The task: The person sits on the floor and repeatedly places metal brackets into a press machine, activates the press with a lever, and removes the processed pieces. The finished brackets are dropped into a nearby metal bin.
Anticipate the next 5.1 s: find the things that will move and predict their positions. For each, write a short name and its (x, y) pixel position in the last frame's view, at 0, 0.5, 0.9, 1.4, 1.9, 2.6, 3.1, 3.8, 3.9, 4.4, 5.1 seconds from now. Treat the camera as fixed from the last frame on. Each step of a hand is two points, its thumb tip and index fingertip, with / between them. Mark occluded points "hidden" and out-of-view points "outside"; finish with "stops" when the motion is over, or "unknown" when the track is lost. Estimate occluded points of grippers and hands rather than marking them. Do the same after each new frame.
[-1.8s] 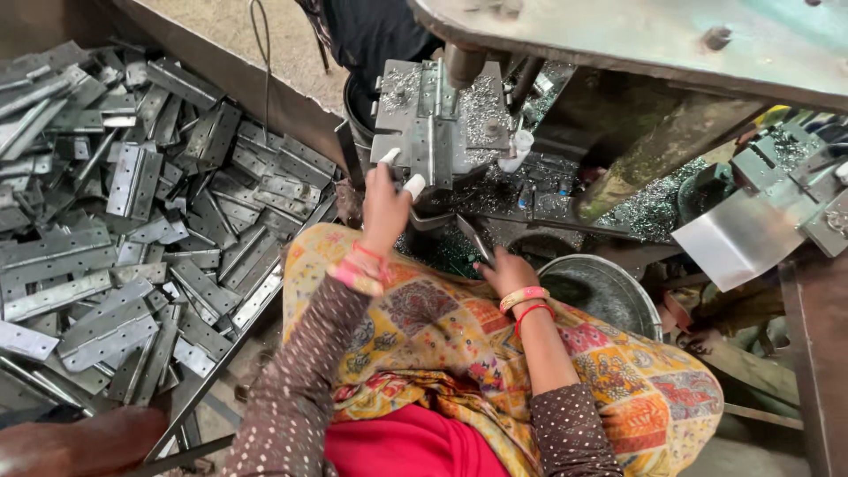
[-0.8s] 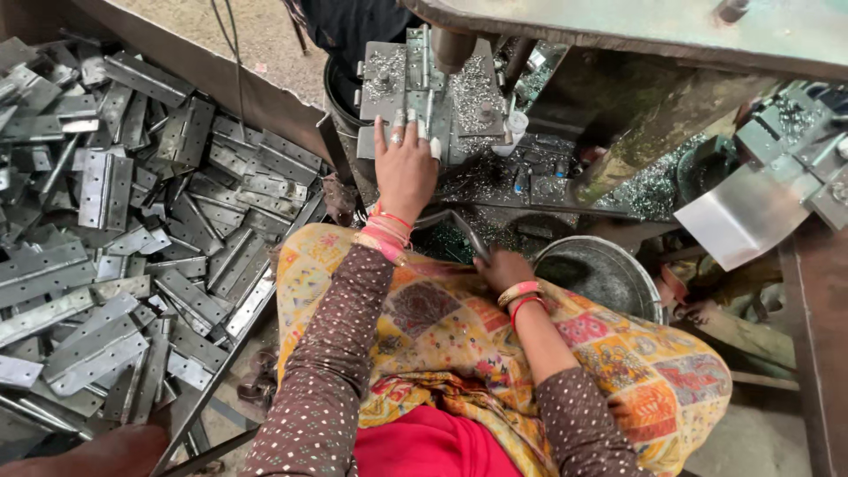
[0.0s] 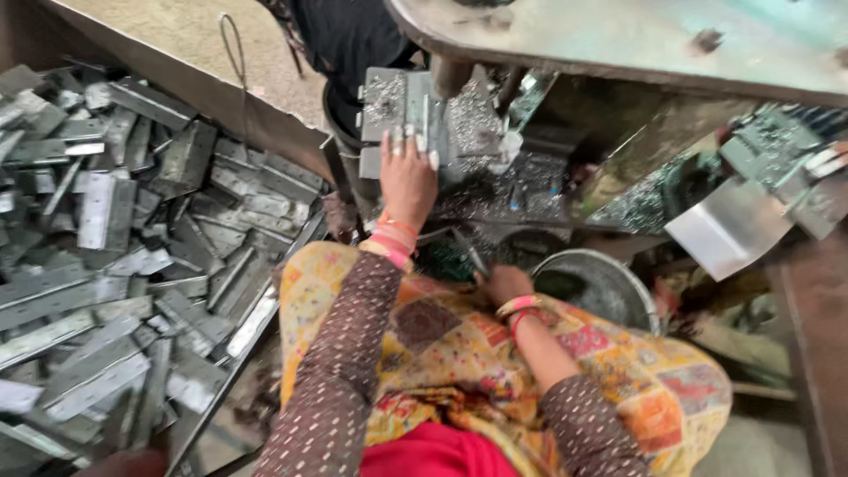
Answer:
bent metal press lever: (468, 248) (467, 231) (460, 240) (468, 240) (465, 231) (467, 228) (468, 236) (468, 248) (468, 245) (461, 226) (465, 225)
steel hinge bracket: (424, 111) (418, 107) (416, 98) (425, 90) (420, 96) (425, 88) (425, 85) (425, 87) (424, 87) (438, 168) (384, 133)
left hand: (432, 149)/(417, 128) (431, 144)/(421, 142) (426, 147)/(420, 139) (425, 125)/(419, 125) (426, 129)/(415, 128) (425, 125)/(417, 125) (430, 129)/(419, 133) (425, 132)/(418, 131) (429, 131)/(420, 126) (432, 196)/(428, 182) (409, 156)/(389, 130)
right hand: (475, 273)/(491, 273) (475, 260)/(494, 258) (473, 265)/(486, 263) (478, 262)/(494, 265) (473, 261)/(493, 266) (477, 256)/(497, 257) (476, 264)/(490, 262) (476, 273)/(492, 270) (470, 274)/(489, 271) (480, 238)/(492, 228) (483, 239)/(491, 228)

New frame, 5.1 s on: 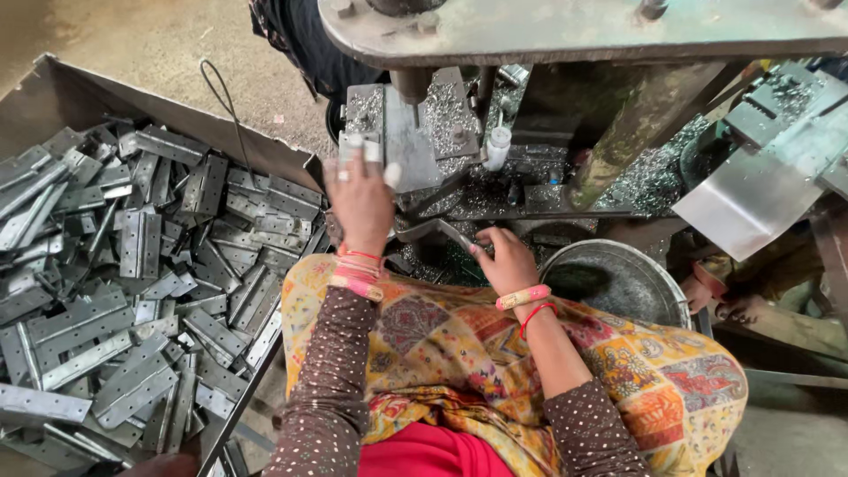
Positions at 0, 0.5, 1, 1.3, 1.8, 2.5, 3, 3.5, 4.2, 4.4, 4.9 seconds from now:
bent metal press lever: (454, 235) (460, 236) (464, 241) (466, 238) (468, 244) (471, 243) (470, 248) (473, 236) (479, 232) stops
steel hinge bracket: (366, 154) (409, 149) (409, 149) (406, 151) (410, 155) (405, 136) (405, 120) (405, 108) (402, 96) stops
left hand: (391, 172)/(370, 150) (426, 176)/(409, 170) (420, 177)/(409, 173) (418, 182)/(409, 179) (417, 185)/(411, 179) (415, 174)/(408, 165) (427, 171)/(418, 165) (417, 151)/(412, 153) (276, 190)/(272, 174) (280, 202)/(281, 188) (284, 219)/(292, 209)
right hand: (473, 246)/(481, 236) (470, 257)/(489, 249) (476, 273)/(495, 270) (479, 266)/(496, 268) (477, 272)/(494, 276) (476, 273)/(494, 276) (478, 277)/(496, 274) (486, 266)/(506, 262) (489, 260)/(512, 250) (490, 261)/(513, 253) (494, 261)/(518, 255)

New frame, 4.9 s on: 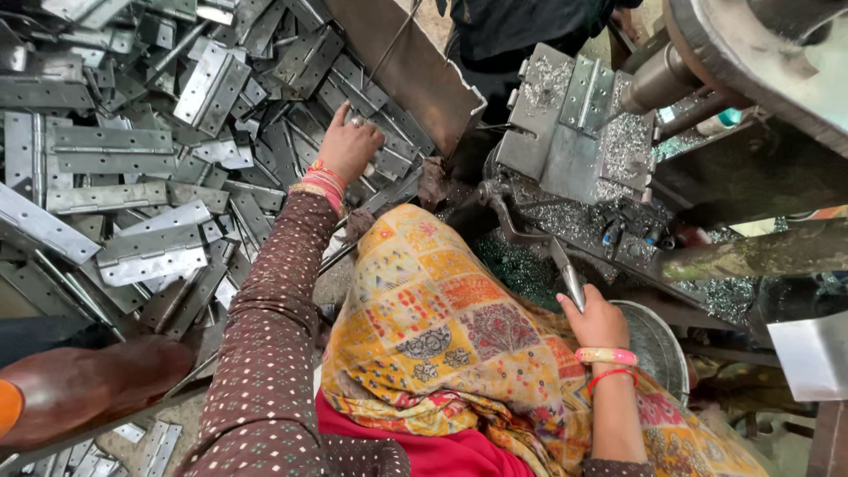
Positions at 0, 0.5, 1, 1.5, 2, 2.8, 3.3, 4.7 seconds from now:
bent metal press lever: (562, 261) (562, 265) (547, 268) (544, 261) (550, 259) (543, 264) (537, 270) (549, 267)
steel hinge bracket: (587, 95) (587, 95) (587, 95) (587, 95) (587, 95) (592, 94) (601, 77) hidden
steel hinge bracket: (375, 154) (378, 144) (360, 154) (559, 158) (567, 164) (568, 161) (575, 142) (578, 122)
left hand: (366, 145)/(377, 138) (367, 164)/(372, 151) (362, 171)/(368, 160) (535, 191)/(530, 175) (552, 209)/(544, 191) (555, 195)/(546, 180) (564, 182)/(550, 166) (565, 165)/(556, 164)
right hand: (561, 296)/(583, 301) (558, 297)/(580, 301) (546, 301)/(565, 305) (541, 295)/(561, 293) (545, 295)/(563, 300) (537, 298)/(557, 301) (531, 304)/(543, 310) (547, 299)/(563, 307)

